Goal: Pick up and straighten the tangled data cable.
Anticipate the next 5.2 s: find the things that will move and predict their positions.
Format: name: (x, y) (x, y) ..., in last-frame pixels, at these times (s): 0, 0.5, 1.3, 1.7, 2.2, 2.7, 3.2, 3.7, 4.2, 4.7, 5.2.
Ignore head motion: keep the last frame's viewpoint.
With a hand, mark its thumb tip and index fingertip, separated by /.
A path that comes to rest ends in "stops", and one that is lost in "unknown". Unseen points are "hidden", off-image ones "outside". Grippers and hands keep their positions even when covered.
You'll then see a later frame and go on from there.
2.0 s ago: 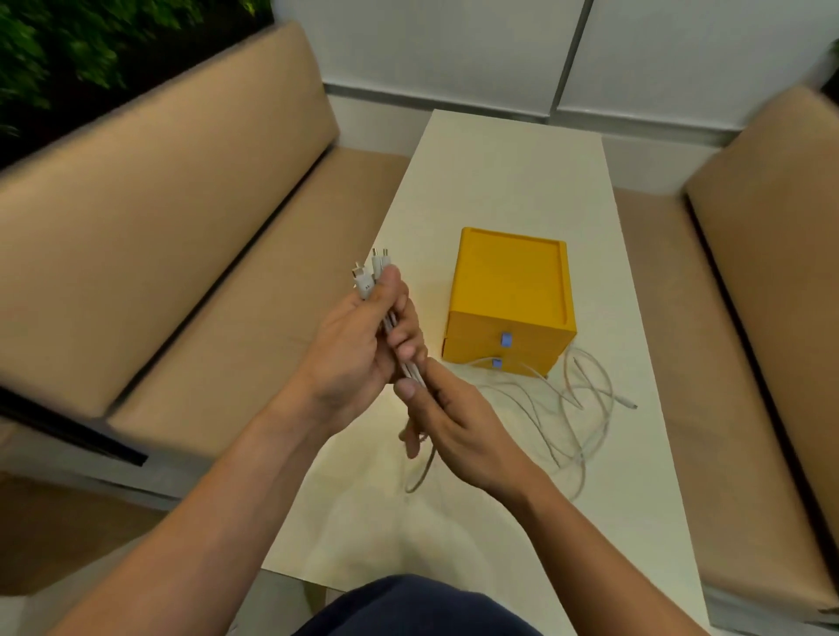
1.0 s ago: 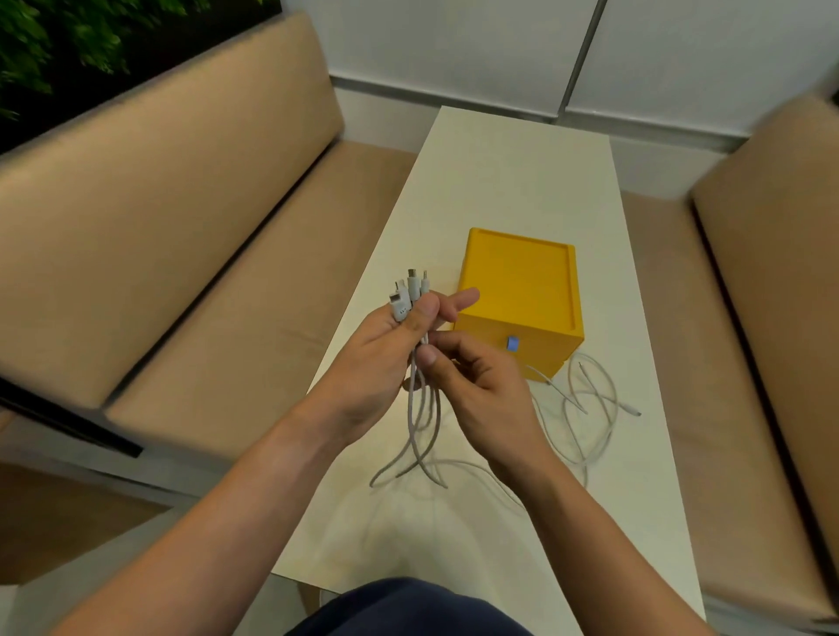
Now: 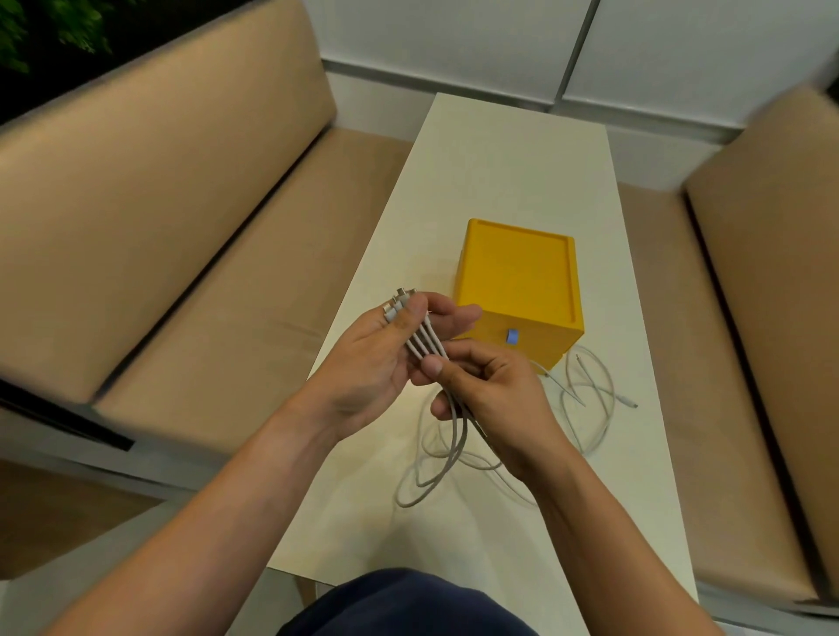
bunch of white data cables: (459, 426) (470, 432) (480, 444) (481, 470) (485, 467) (486, 472) (496, 469) (496, 468) (490, 474) (494, 469) (503, 468)
left hand: (418, 293)/(452, 307) (415, 297)/(454, 296) (445, 315)/(477, 324) (464, 303)/(465, 313) (469, 310)/(457, 319) (466, 324)/(452, 341) (480, 336)/(459, 326) (474, 326)/(467, 325) (478, 344)/(467, 331) (480, 329)/(458, 331) (457, 322)/(433, 327)
right hand: (431, 360)/(420, 357) (436, 347)/(418, 357) (453, 356)/(436, 372) (465, 353)/(455, 367) (477, 354)/(465, 364) (474, 364)/(464, 378) (476, 363)/(469, 391) (473, 366)/(460, 388) (466, 374)/(457, 400) (465, 368)/(452, 394) (463, 366)/(457, 403)

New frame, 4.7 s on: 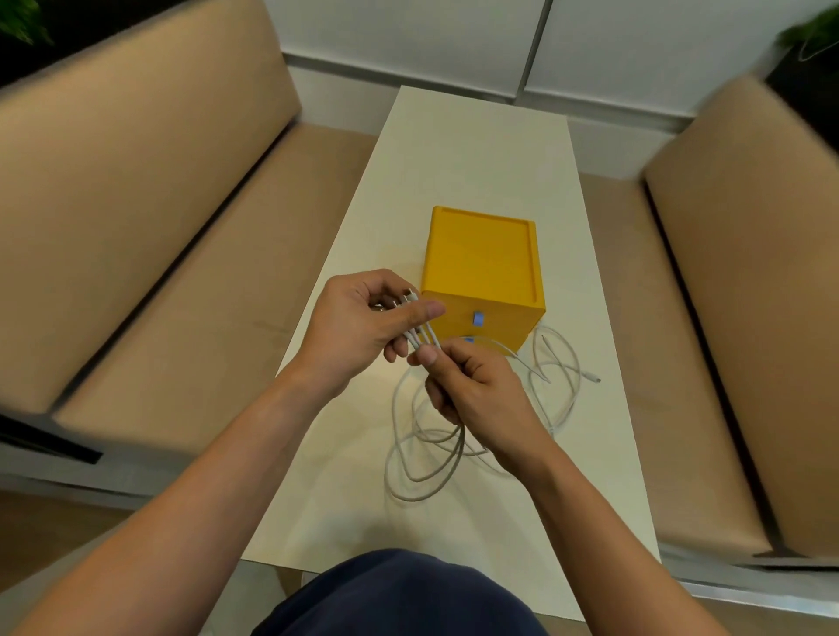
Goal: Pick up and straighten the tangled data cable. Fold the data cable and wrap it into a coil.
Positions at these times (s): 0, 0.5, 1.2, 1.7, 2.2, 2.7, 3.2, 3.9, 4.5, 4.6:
bunch of white data cables: (456, 439) (465, 437) (461, 437) (450, 350) (415, 268) (459, 311) (464, 355) (480, 337) (490, 444) (489, 459)
left hand: (438, 305)/(418, 309) (415, 299)/(393, 306) (427, 370)/(414, 403) (413, 321)/(361, 352) (187, 217)/(172, 247) (424, 301)/(444, 325) (467, 377)/(444, 392) (437, 360)/(399, 380) (471, 398)/(417, 418) (454, 383)/(416, 410)
right hand: (425, 344)/(414, 370) (422, 342)/(419, 379) (421, 378)/(426, 361) (441, 374)/(435, 379) (567, 341)/(566, 353) (472, 347)/(483, 355) (480, 373)/(487, 339) (628, 288)/(614, 297) (601, 432)/(581, 381) (602, 408)/(572, 357)

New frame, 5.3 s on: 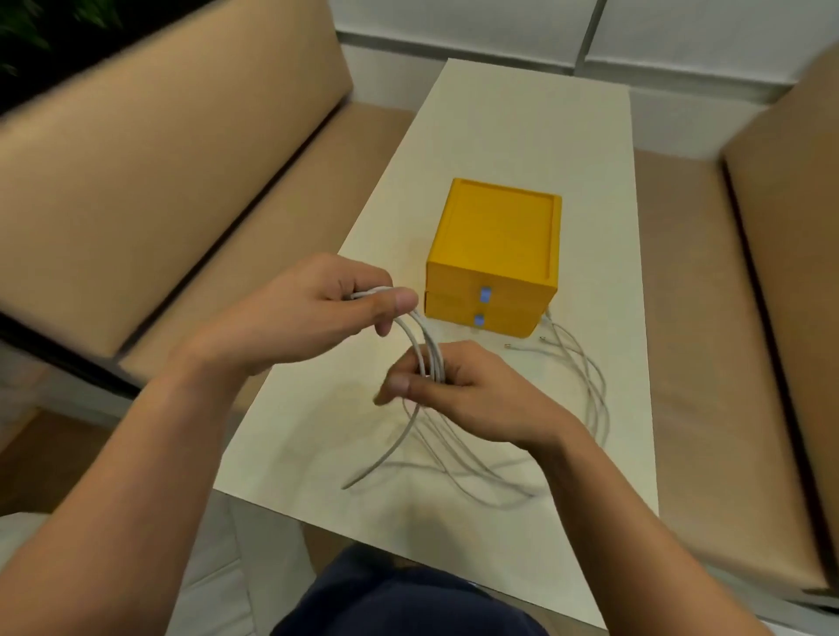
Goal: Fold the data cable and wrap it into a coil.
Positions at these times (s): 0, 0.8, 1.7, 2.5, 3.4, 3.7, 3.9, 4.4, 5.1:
bunch of white data cables: (439, 420) (426, 396) (416, 392) (401, 407) (409, 388) (408, 389) (415, 385) (407, 386) (420, 393)
left hand: (418, 290)/(382, 332) (371, 307)/(353, 333) (363, 308)/(350, 308) (347, 309)/(347, 319) (346, 295)/(357, 310) (352, 303)/(354, 307) (352, 309)/(350, 305) (334, 310)/(337, 312) (361, 313)/(361, 334)
right hand: (397, 381)/(387, 379) (399, 352)/(397, 336) (392, 303)/(392, 327) (384, 313)/(381, 332) (395, 293)/(391, 312) (396, 293)/(392, 313) (391, 296)/(395, 315) (367, 311)/(380, 325) (377, 307)/(390, 334)

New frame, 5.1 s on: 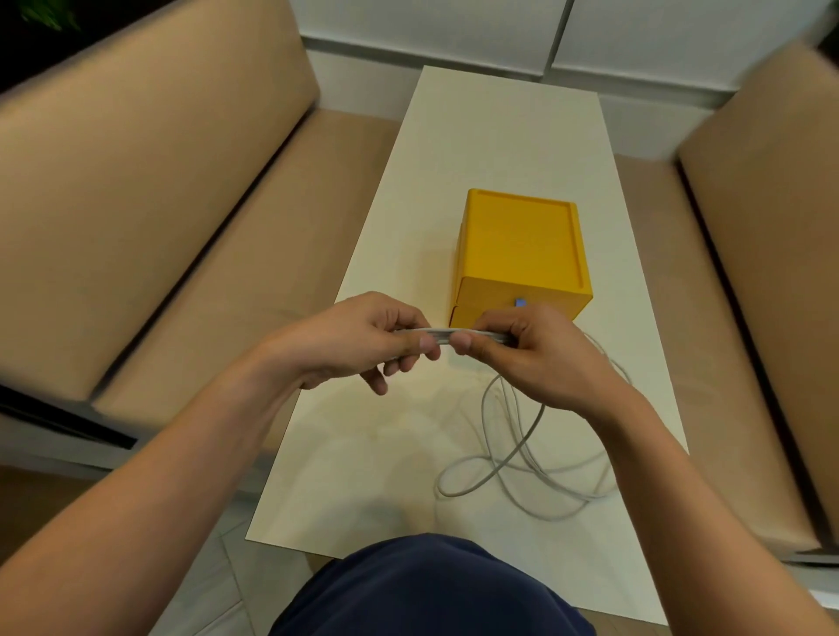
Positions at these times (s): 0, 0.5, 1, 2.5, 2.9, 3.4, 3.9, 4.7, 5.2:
bunch of white data cables: (511, 420) (521, 433) (511, 411) (520, 405) (519, 403) (518, 417) (509, 415) (517, 411) (527, 410)
left hand: (432, 340)/(434, 361) (452, 346)/(442, 378) (465, 352)/(451, 387) (467, 348)/(465, 381) (468, 361)/(464, 395) (424, 368)/(425, 392) (412, 368)/(410, 383) (418, 353)/(428, 359) (458, 339)/(468, 362)
right hand: (457, 333)/(467, 360) (483, 282)/(517, 340) (498, 272)/(519, 327) (491, 256)/(539, 329) (491, 275)/(530, 331) (484, 358)/(487, 374) (472, 362)/(485, 368) (483, 349)/(495, 367) (490, 340)/(498, 360)

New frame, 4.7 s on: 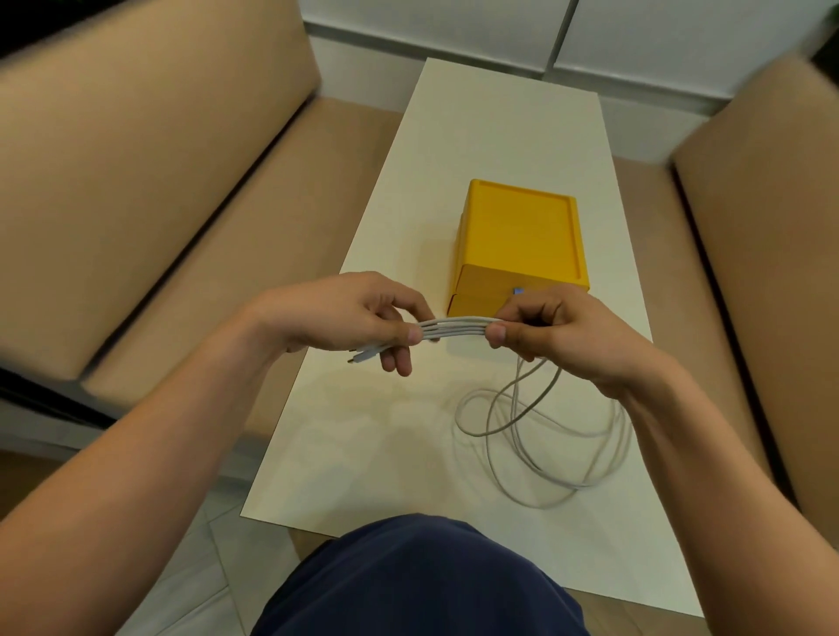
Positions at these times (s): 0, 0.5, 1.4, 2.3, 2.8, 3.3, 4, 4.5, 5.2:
bunch of white data cables: (516, 391) (527, 390) (543, 392) (537, 394) (536, 390) (546, 383) (531, 394) (527, 379) (537, 390)
left hand: (421, 332)/(430, 339) (460, 319)/(469, 344) (459, 316)/(450, 342) (450, 318)/(445, 340) (441, 299)/(440, 322) (437, 333)/(429, 361) (435, 330)/(433, 352) (459, 321)/(454, 345) (446, 326)/(435, 352)
right hand: (486, 329)/(496, 347) (493, 321)/(500, 341) (516, 257)/(535, 321) (517, 349)/(499, 346) (495, 326)/(497, 360) (507, 300)/(512, 338) (480, 341)/(503, 370) (472, 316)/(490, 349) (487, 341)/(489, 347)

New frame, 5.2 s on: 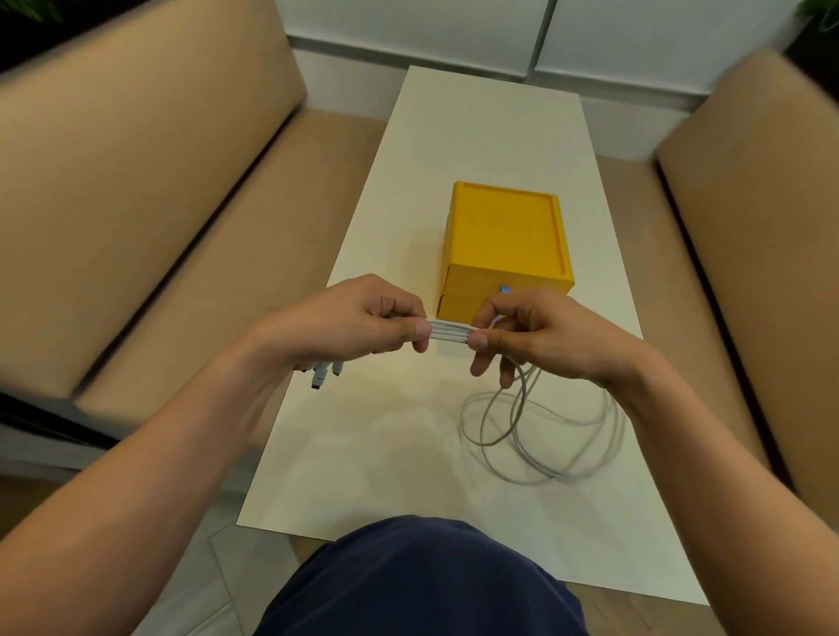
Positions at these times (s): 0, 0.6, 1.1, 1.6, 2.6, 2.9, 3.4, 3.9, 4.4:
bunch of white data cables: (522, 383) (496, 385) (525, 376) (528, 371) (527, 366) (530, 369) stops
left hand: (430, 325)/(421, 350) (433, 309)/(427, 336) (443, 314)/(440, 333) (439, 304)/(435, 321) (451, 308)/(447, 333) (463, 311)/(455, 340) (445, 307)/(432, 333) (445, 310)/(431, 337) (452, 299)/(439, 329)
right hand: (471, 337)/(474, 343) (467, 350)/(461, 362) (478, 320)/(492, 351) (472, 310)/(476, 333) (467, 313)/(483, 340) (471, 311)/(484, 339) (478, 329)/(492, 350) (474, 327)/(481, 326) (509, 298)/(519, 330)

